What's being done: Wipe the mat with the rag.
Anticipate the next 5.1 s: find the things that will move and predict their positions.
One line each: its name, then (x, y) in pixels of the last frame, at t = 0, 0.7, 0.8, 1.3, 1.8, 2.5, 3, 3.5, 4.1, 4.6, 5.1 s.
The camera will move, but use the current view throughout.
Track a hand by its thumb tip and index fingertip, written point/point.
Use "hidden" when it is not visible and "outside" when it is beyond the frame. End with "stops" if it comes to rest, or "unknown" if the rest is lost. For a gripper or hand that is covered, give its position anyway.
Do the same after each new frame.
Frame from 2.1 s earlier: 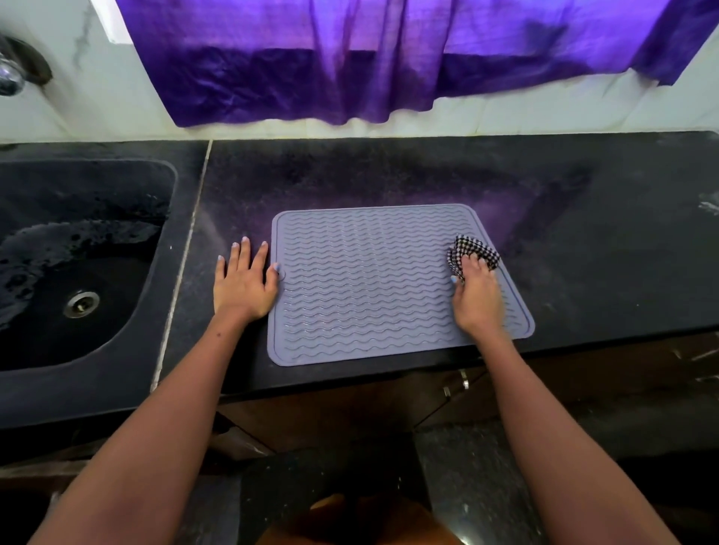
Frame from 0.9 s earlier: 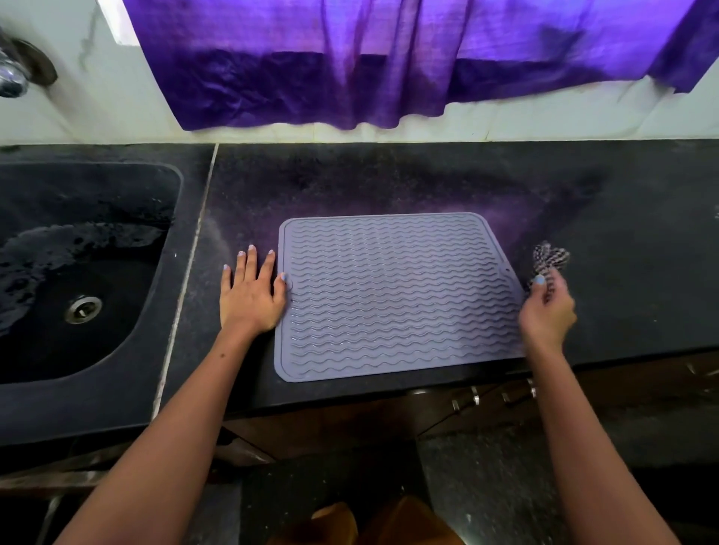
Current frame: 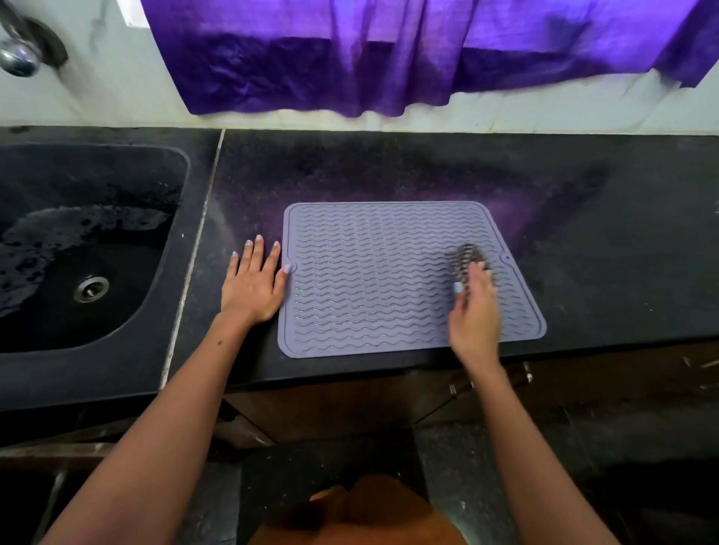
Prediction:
black and white checkered rag: (470, 265) (426, 262) (403, 278) (409, 253) (353, 276) (317, 284) (299, 292) (318, 274) (313, 257) (309, 244) (305, 238)
right hand: (456, 293)/(473, 260) (414, 290)/(428, 254) (391, 310)/(402, 270) (406, 262)/(413, 243) (346, 301)/(344, 268) (305, 317)/(308, 274) (293, 332)/(300, 282) (326, 268)/(320, 253) (311, 269)/(305, 262) (306, 277)/(304, 239) (307, 266)/(301, 227)

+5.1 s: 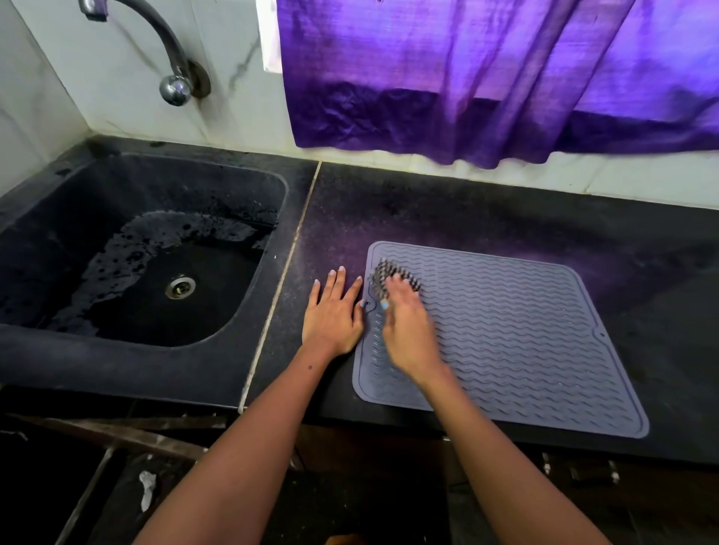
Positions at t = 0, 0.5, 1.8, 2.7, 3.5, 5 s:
black and white checkered rag: (394, 281) (391, 289) (422, 260) (446, 246) (506, 248) (542, 283)
left hand: (360, 298)/(357, 273) (362, 299)/(358, 273) (369, 300)/(354, 268) (370, 300)/(353, 268) stops
right hand: (391, 308)/(392, 269) (395, 286)/(386, 277) (413, 281)/(415, 253) (451, 252)/(449, 242) (504, 262)/(510, 247) (550, 300)/(552, 279)

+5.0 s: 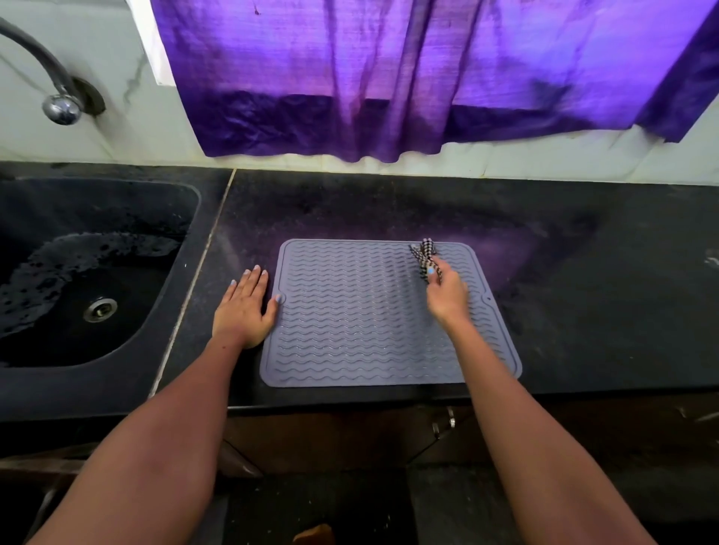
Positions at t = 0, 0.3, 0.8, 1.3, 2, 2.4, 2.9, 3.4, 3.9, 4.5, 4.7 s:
black and white checkered rag: (427, 260) (440, 278) (457, 265) (451, 275) (471, 282) (481, 309) (511, 297) (466, 308) (415, 317) (378, 316) (376, 314)
right hand: (433, 273)/(436, 255) (429, 304)/(436, 273) (452, 287)/(463, 257) (445, 293)/(446, 273) (464, 298)/(465, 282) (469, 333)/(478, 306) (510, 298)/(508, 287) (457, 334)/(465, 305) (406, 346)/(411, 311) (370, 343)/(377, 306) (367, 346)/(370, 307)

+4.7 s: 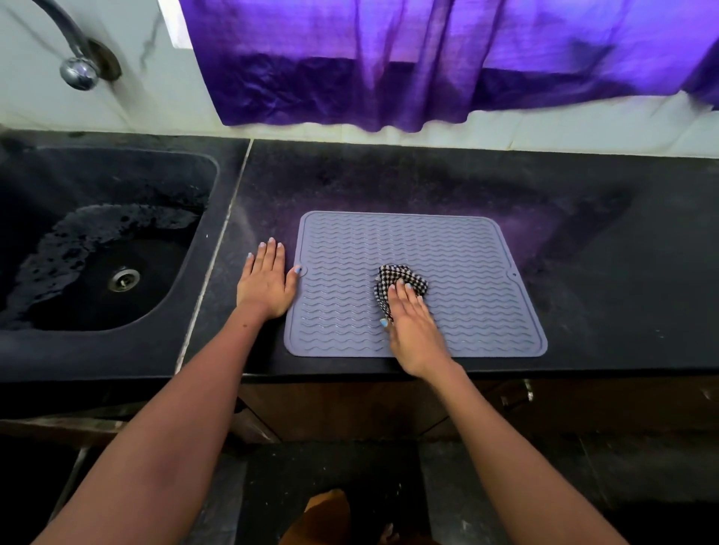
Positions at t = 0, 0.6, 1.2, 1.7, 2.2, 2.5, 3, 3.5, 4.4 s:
black and white checkered rag: (400, 287) (372, 281) (352, 271) (344, 273) (317, 288) (332, 266) (313, 286) (323, 264) (332, 251)
right hand: (390, 319)/(394, 280) (361, 310)/(370, 271) (342, 297)/(348, 261) (343, 274)/(341, 253) (304, 323)/(307, 281) (330, 267)/(328, 244) (308, 309)/(301, 287) (308, 294)/(318, 260) (324, 275)/(328, 242)

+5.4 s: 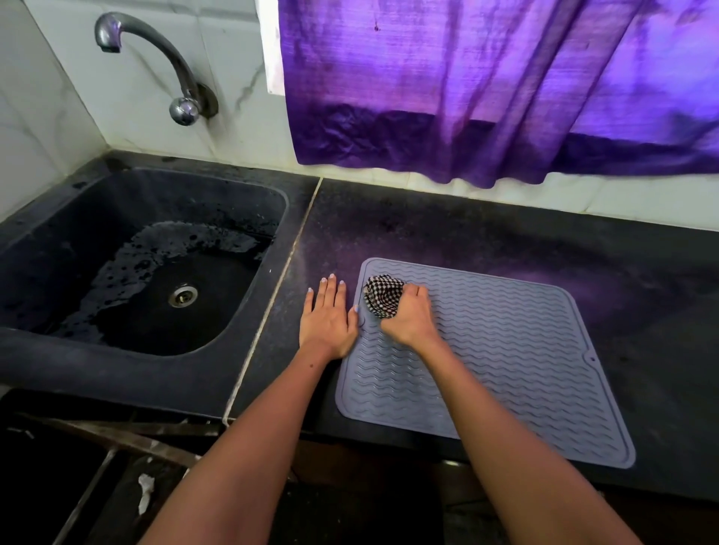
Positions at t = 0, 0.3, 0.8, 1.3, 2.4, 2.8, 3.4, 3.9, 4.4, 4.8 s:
black and white checkered rag: (384, 296) (381, 296) (418, 263) (392, 283) (455, 293) (442, 301) (476, 320) (490, 330) (540, 331) (526, 333)
right hand: (384, 323)/(406, 289) (392, 322)/(386, 275) (415, 285)/(425, 255) (400, 297)/(399, 275) (451, 315)/(462, 284) (436, 318)/(443, 294) (471, 343)/(473, 309) (479, 358)/(493, 318) (544, 326)/(541, 311) (512, 359)/(529, 319)

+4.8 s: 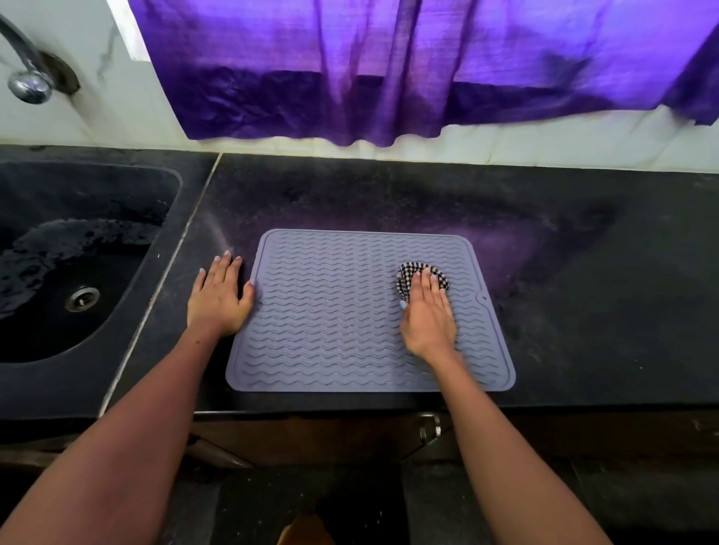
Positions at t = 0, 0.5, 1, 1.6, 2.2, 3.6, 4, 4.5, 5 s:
black and white checkered rag: (421, 282) (462, 282) (474, 283) (468, 298) (473, 318) (370, 308) (366, 283) (308, 307) (272, 314)
right hand: (411, 309)/(423, 268) (452, 297)/(465, 267) (476, 275)/(465, 266) (457, 313)/(464, 289) (458, 339)/(470, 305) (360, 336)/(372, 289) (361, 290)/(371, 265) (299, 330)/(303, 291) (260, 350)/(268, 295)

